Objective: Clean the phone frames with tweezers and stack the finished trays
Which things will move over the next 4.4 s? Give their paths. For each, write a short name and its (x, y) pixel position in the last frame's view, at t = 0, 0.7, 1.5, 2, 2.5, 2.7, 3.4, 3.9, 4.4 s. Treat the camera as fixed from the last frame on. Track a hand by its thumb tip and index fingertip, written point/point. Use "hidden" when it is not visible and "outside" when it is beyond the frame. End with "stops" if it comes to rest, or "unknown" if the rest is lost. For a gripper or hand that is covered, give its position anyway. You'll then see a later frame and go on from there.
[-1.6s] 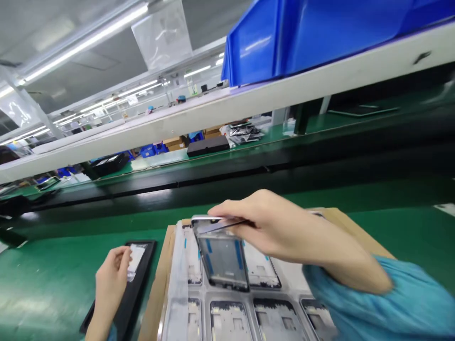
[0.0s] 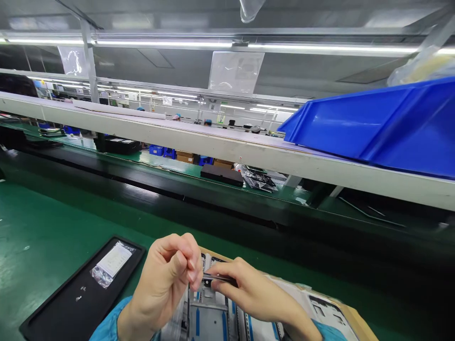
metal tweezers: (217, 278) outside outside outside outside outside (301, 320) (291, 321) (292, 321)
phone frame with blue strips: (208, 317) (217, 340) (217, 340) (213, 329) (216, 306) (222, 299) (217, 325) stops
tiny metal part: (189, 264) (212, 279) (231, 304) (250, 309) (265, 301) (237, 284) (221, 260) hidden hidden
left hand: (186, 255)/(191, 261) (213, 274)/(215, 275) (231, 304)/(239, 307) (204, 288)/(198, 286) (220, 267)/(212, 271) (216, 239)/(214, 248) (232, 264)/(231, 260) (231, 259)/(232, 266) (232, 260)/(231, 263)
right hand: (212, 285)/(205, 294) outside/(285, 336) unknown

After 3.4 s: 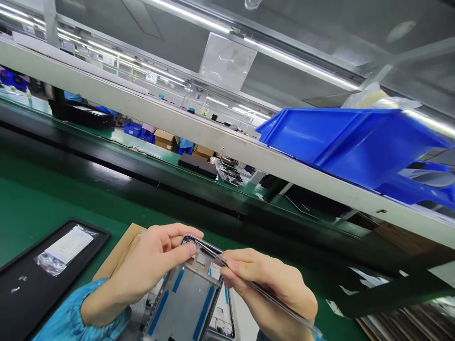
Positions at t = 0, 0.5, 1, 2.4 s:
metal tweezers: (256, 287) (248, 289) (249, 289) (309, 313)
phone frame with blue strips: (183, 298) (181, 297) (182, 297) (185, 281)
left hand: (204, 244)/(202, 240) (204, 240)/(203, 245) (204, 240)/(201, 243) (193, 239)/(193, 251)
right hand: (224, 272)/(225, 275) (224, 274)/(222, 277) (225, 277)/(219, 277) (275, 292)/(251, 294)

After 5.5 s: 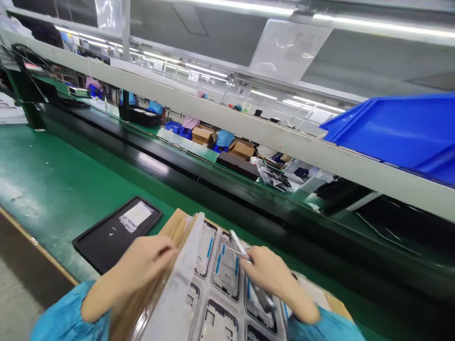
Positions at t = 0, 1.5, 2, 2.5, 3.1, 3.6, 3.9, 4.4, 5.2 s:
metal tweezers: (238, 253) (210, 241) (244, 220) (330, 299) (334, 302) (328, 303) (327, 302) (383, 308) (396, 308)
phone frame with blue strips: (250, 270) (244, 299) (278, 274) (278, 274) (278, 274) (278, 274) (278, 274) (278, 274) (267, 261)
tiny metal part: hidden hidden hidden (235, 222) (253, 244) (253, 242) (254, 241) (288, 237) (302, 232)
right hand: (239, 258)/(252, 270) (207, 250)/(209, 239) (258, 236)/(245, 233) (302, 301)/(306, 280) (287, 287)/(307, 293) (274, 277)/(294, 285) (277, 277)/(296, 289) (317, 271)/(336, 283) (323, 267)/(358, 286)

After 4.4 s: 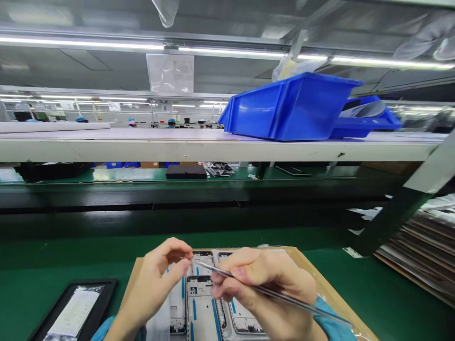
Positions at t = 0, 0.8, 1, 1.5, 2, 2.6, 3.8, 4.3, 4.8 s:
metal tweezers: (270, 293) (280, 279) (259, 268) (238, 266) (235, 273) (235, 274) (191, 274) (231, 241) (206, 255)
phone frame with blue strips: (203, 313) (197, 295) (196, 292) (184, 309) (178, 311) (180, 310) (164, 294) (231, 276) (306, 283)
tiny metal part: (196, 262) (208, 246) (194, 249) (185, 250) hidden hidden hidden hidden hidden
right hand: (226, 286)/(238, 293) (234, 271)/(253, 279) (220, 267)/(236, 276) (203, 265)/(216, 275) (201, 269)/(210, 280) (201, 269)/(213, 282) (189, 273)/(190, 280) (235, 247)/(233, 251) (295, 265)/(299, 258)

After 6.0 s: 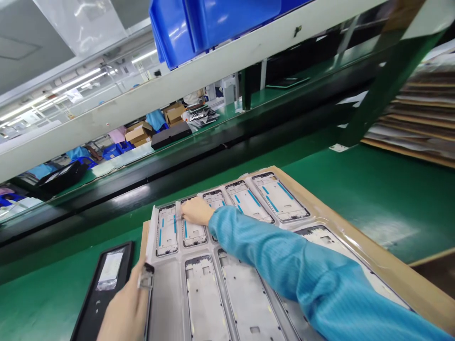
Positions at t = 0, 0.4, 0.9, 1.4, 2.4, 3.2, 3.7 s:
metal tweezers: (181, 218) (162, 219) (175, 197) (185, 211) (189, 216) (179, 208) (172, 226)
phone frame with blue strips: (145, 303) (142, 282) (162, 246) (187, 258) (192, 260) (181, 269) (181, 269)
left hand: (141, 282)/(145, 258) (125, 257)/(117, 242) (154, 306)/(145, 282) outside (92, 302)/(89, 302) (96, 274)/(87, 283) (127, 271)/(115, 277)
right hand: (181, 219)/(182, 212) (146, 229)/(153, 235) (165, 213)/(172, 219) (182, 228)/(188, 231) (181, 230)/(187, 232) (170, 218)/(181, 217) (137, 261)/(137, 258)

